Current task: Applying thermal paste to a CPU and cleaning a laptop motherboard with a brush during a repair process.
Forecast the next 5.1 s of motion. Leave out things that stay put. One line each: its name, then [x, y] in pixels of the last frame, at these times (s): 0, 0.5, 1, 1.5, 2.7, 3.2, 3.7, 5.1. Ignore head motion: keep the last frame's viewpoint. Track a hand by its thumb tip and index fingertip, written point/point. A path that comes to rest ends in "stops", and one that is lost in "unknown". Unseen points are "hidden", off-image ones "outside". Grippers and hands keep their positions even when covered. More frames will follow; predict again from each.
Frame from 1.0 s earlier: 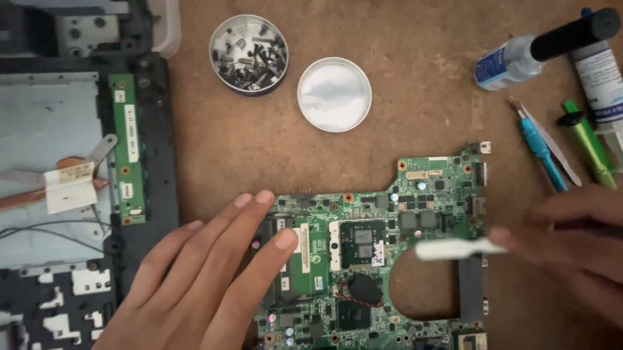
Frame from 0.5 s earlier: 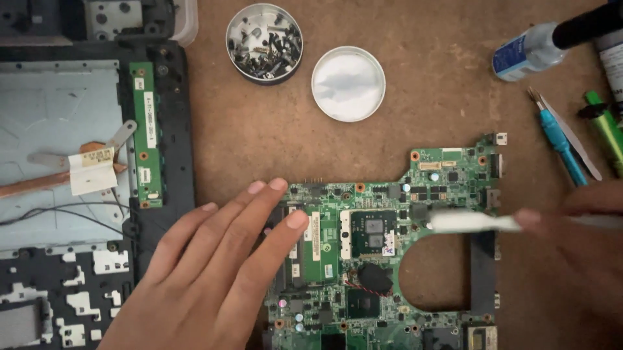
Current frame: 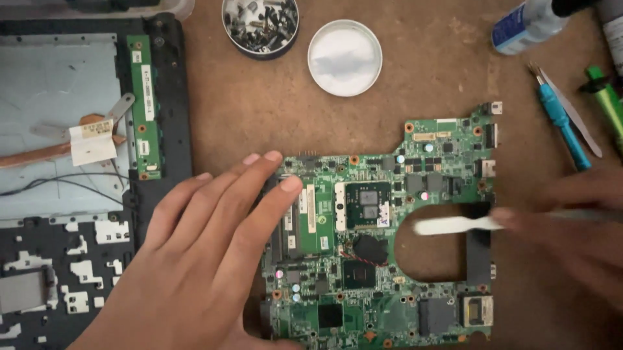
white toothbrush: [496, 223] [481, 284] [501, 269] [440, 289] hidden [571, 158] stops
copper heat pipe heatsink: [39, 155] [39, 155] [39, 155] [39, 155] [39, 155] [39, 155] [30, 137] outside
left hand: outside/[295, 181] outside/[296, 179] outside/[275, 175] outside/[295, 192] [259, 267]/[244, 192] [16, 156]/outside [44, 156]/[45, 112] unknown
right hand: [523, 236]/[509, 229] [490, 268]/[524, 292] [532, 282]/[499, 253] [421, 303]/[476, 341] unknown

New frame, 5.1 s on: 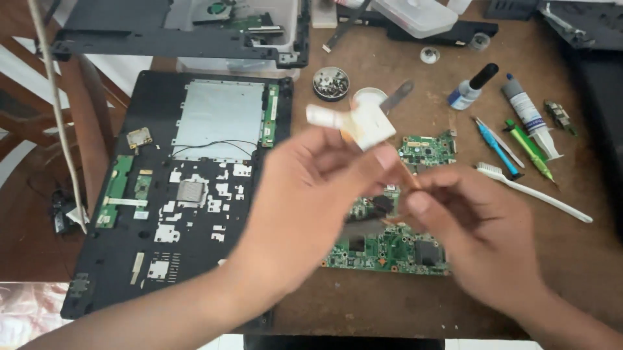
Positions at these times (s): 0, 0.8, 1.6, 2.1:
copper heat pipe heatsink: [404, 175] [444, 169] [427, 161] [467, 188]
left hand: [391, 161]/[383, 161] [340, 184]/[340, 162] [380, 205]/[362, 142] [348, 186]/[357, 140]
right hand: [413, 202]/[411, 193] [465, 163]/[447, 163] [444, 151]/[427, 153] [490, 184]/[480, 182]

